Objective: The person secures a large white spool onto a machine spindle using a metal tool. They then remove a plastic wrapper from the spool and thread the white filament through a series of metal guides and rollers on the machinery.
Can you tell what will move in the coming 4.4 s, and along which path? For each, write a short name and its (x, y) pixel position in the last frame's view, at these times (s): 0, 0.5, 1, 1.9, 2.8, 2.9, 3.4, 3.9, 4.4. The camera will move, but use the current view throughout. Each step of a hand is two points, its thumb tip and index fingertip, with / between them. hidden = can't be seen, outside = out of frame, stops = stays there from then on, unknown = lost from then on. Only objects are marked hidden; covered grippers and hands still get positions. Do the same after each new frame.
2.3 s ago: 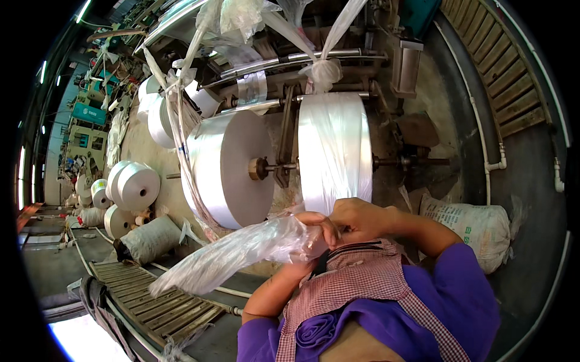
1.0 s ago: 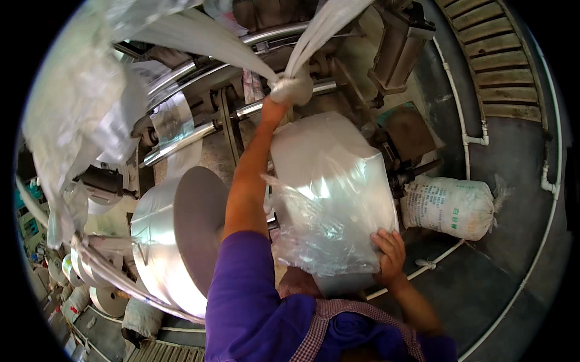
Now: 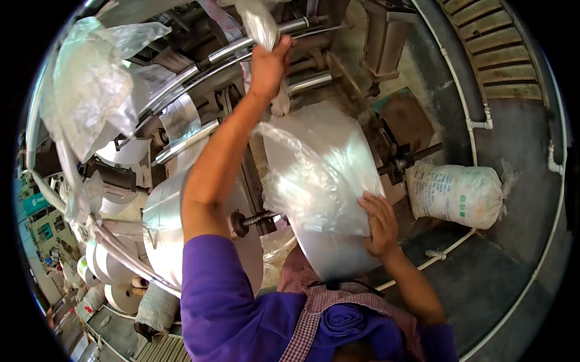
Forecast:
large white film roll: (324, 186) (338, 211) (331, 219) (331, 187) stops
clear plastic film end: (313, 181) (323, 181) (302, 196) (342, 202) (384, 317) (406, 320) (193, 269) (228, 130) (319, 149)
knotted white plastic strap: (263, 32) (38, 106) (120, 152) (305, 222) (394, 237) stops
right hand: (369, 221)/(368, 220) (370, 209)/(370, 192) (347, 214)/(352, 207) (360, 216)/(351, 218) (453, 306)/(459, 307) (490, 271)/(505, 274) (524, 115)/(521, 96) (518, 64)/(513, 49) outside

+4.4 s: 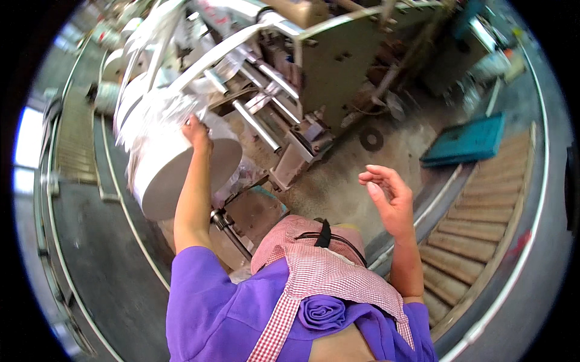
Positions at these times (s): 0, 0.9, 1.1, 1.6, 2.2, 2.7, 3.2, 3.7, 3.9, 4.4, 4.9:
clear plastic film end: (163, 116) (228, 108) (232, 110) (260, 114) (274, 117) (248, 104) (293, 95) (291, 77) (246, 85) (204, 68) (114, 75)
left hand: (194, 114)/(197, 118) (242, 125)/(242, 123) (249, 131)/(246, 127) (257, 134)/(252, 132) (286, 153)/(281, 152) (261, 102)/(258, 102) (301, 100)/(300, 99) (273, 140)/(274, 138) (241, 185)/(241, 183) (204, 251)/(202, 248) (161, 63)/(160, 60)
right hand: (371, 185)/(371, 168) (233, 117)/(237, 118) (239, 119)/(240, 119) (261, 119)/(262, 118) (276, 126)/(276, 130) (253, 98)/(251, 97) (302, 77)/(301, 94) (284, 62)/(284, 66) (239, 77)/(240, 82) (206, 56)/(209, 61) (150, 44)/(137, 53)

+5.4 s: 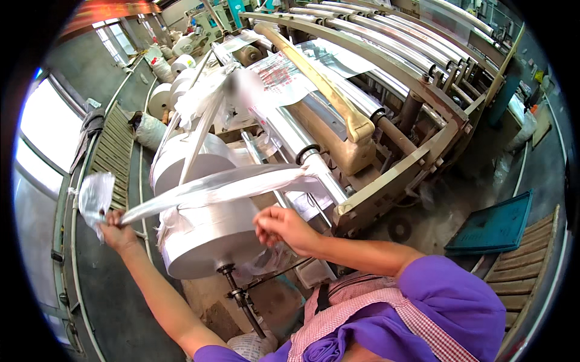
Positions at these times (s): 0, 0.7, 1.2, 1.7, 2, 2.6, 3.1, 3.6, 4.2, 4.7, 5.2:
clear plastic film end: (98, 199) (197, 96) (206, 106) (174, 155) (173, 175) (174, 141) (192, 96) (162, 154) (154, 180) (124, 89) (118, 94)
clear film with red print: (276, 86) (276, 86) (256, 111) (263, 78) (278, 111) (228, 136) (260, 87) (231, 127) (173, 140) (133, 29) (239, 61)
narrow red-printed plastic strip: hidden hidden hidden hidden hidden (107, 209) (145, 352) (161, 325) (190, 330) stops
left hand: (99, 219)/(106, 212) (213, 108)/(209, 108) (224, 124)/(223, 125) (147, 167)/(152, 156) (163, 174)/(166, 160) (68, 202)/(64, 186) unknown
right hand: (260, 220)/(256, 223) (313, 198)/(315, 185) (317, 198)/(317, 185) (207, 137)/(189, 106) (206, 174)/(207, 164) (211, 131)/(211, 123) (222, 70)/(231, 74) (182, 137)/(197, 138) (209, 146)/(212, 147) (162, 63)/(172, 70) (283, 39)/(288, 50)

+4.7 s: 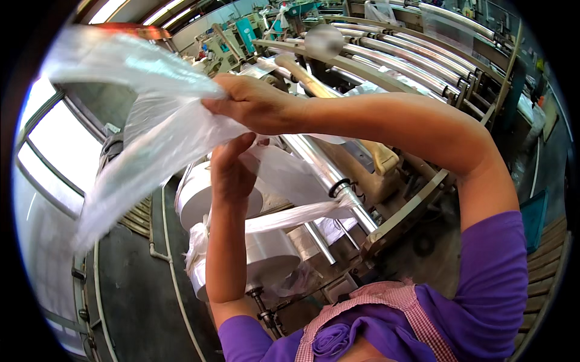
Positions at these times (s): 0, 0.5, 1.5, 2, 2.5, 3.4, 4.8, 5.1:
clear plastic film end: (163, 131) (152, 130) (195, 81) (300, 25) (297, 92) (293, 156) (354, 171) (354, 165)
clear film with red print: (172, 77) (271, 101) (317, 19) (358, 51) (321, 143) (343, 95) (342, 94) (338, 88)
long tan lever handle: (308, 81) (336, 104) (473, 172) stops
left hand: (233, 139)/(234, 114) (206, 113)/(205, 102) (212, 67)/(214, 50) (348, 66)/(334, 46) (321, 133)/(314, 104) (283, 86)/(292, 84) (325, 110)/(330, 99) (327, 86)/(334, 80)
right hand: (201, 108)/(210, 113) (308, 73)/(313, 83) (319, 40)/(320, 64) (330, 59)/(327, 102) (332, 115)/(326, 102) (325, 144)/(317, 139) (340, 97)/(336, 89) (340, 89)/(334, 82)

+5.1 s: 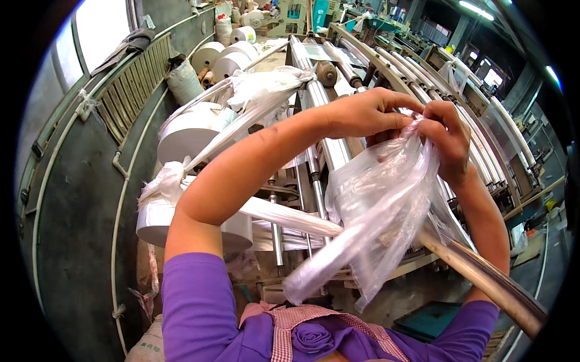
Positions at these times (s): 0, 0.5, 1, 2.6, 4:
clear plastic film end: (385, 208) (389, 218) (390, 229) (386, 147) (288, 208)
clear film with red print: (412, 131) (404, 116) (381, 129) (380, 117) (380, 142)
long tan lever handle: (480, 274) (480, 274) (480, 274) (480, 274) (467, 208)
left hand: (411, 125)/(415, 122) (403, 96)/(410, 96) (345, 111)/(370, 106) (351, 156)/(347, 134) (247, 171)/(245, 149)
right hand: (416, 135)/(421, 127) (409, 138)/(414, 121) (401, 153)/(397, 135) (397, 130)/(402, 136) (480, 212)/(467, 177)

